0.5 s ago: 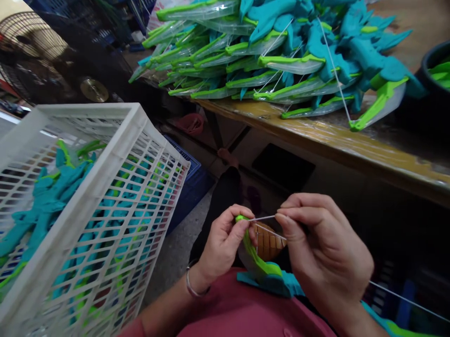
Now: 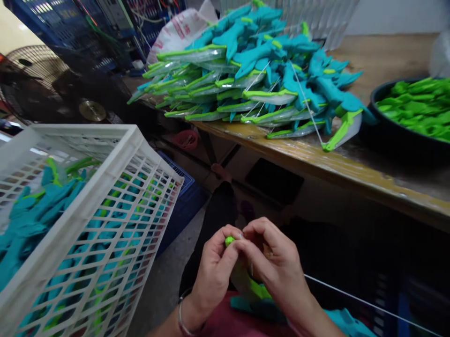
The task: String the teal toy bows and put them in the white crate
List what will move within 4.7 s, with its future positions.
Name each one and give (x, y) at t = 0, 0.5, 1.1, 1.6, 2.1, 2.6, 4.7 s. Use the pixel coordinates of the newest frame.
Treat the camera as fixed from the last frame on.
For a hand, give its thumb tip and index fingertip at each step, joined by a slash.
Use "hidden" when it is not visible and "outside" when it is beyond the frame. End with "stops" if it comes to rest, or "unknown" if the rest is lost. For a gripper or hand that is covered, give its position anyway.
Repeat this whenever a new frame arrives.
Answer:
teal and green toy bow: (271, 309) (264, 294) (279, 315) (262, 294) (257, 289) (276, 301) (315, 300)
white bowstring: (348, 295) (331, 291) (361, 307) (351, 298) (350, 298) (367, 296) (354, 255)
left hand: (239, 239)/(243, 242) (238, 236)/(241, 246) (239, 239)/(239, 249) (241, 237)/(241, 246) (242, 235)/(243, 246) (243, 230)/(242, 239) (156, 205)/(175, 214)
right hand: (242, 238)/(244, 246) (234, 240)/(246, 247) (239, 246)/(243, 253) (252, 244)/(241, 250) (251, 237)/(245, 245) (253, 235)/(249, 244) (220, 275)/(211, 229)

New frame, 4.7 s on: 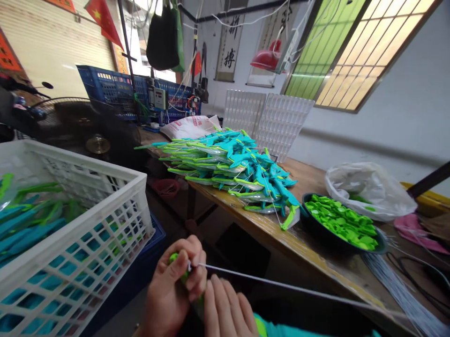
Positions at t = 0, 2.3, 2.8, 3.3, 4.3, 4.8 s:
teal and green toy bow: hidden hidden (154, 213) (211, 244) (232, 278) (231, 280)
small green plastic cap: hidden hidden hidden (300, 216) (243, 289) (241, 287)
right hand: (213, 332)/(205, 287) (336, 220)/(341, 218) unknown

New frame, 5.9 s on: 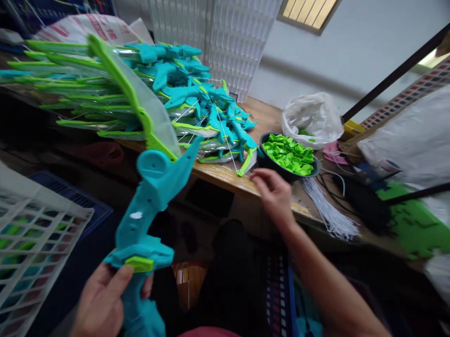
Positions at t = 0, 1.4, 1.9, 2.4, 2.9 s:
teal and green toy bow: (139, 255) (87, 307) outside outside (90, 321)
left hand: (138, 263)/(141, 258) (71, 280)/(104, 248) outside/(99, 286) outside/(79, 295) (43, 328)/(120, 272)
right hand: (251, 180)/(249, 176) (282, 155)/(284, 156) (283, 164)/(287, 164) (286, 165)/(286, 168) (287, 165)/(287, 164)

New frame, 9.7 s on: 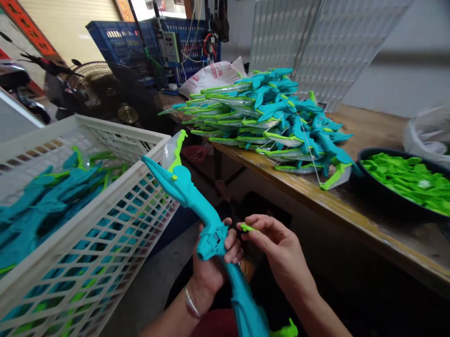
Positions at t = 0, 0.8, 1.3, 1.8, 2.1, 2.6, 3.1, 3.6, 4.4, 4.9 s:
teal and green toy bow: (213, 241) (222, 240) (223, 244) (224, 245) (226, 244) (227, 241) (219, 236) (228, 237) (269, 234) (280, 219)
small green plastic cap: hidden hidden hidden hidden hidden hidden (210, 241) (218, 242) (263, 248) (279, 230)
small green plastic cap: (247, 227) (234, 241) (234, 246) (232, 246) (236, 245) (237, 240) (229, 232) (238, 232) hidden hidden
left hand: (207, 220)/(230, 222) (216, 222)/(234, 222) (215, 224)/(237, 222) (216, 226)/(238, 222) (215, 222)/(239, 220) (218, 221)/(238, 219) (204, 220)/(225, 214) (216, 220)/(233, 213) (263, 226)/(264, 217) (291, 220)/(275, 202)
right hand: (249, 233)/(252, 230) (247, 262)/(231, 241) (244, 251)/(231, 242) (243, 251)/(233, 247) (248, 248)/(237, 244) (248, 247)/(237, 242) (213, 263)/(231, 231) (214, 255)/(241, 251) (272, 255)/(281, 257) (415, 243)/(409, 244)

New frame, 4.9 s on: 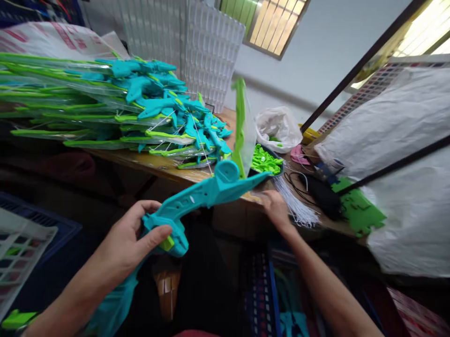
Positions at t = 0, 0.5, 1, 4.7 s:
teal and green toy bow: (167, 229) (177, 284) (176, 306) (165, 302)
small green plastic cap: (167, 242) (180, 289) (177, 309) (166, 316)
left hand: (175, 227)/(165, 210) (172, 307)/(176, 267) outside/(175, 296) (159, 312)/(167, 283)

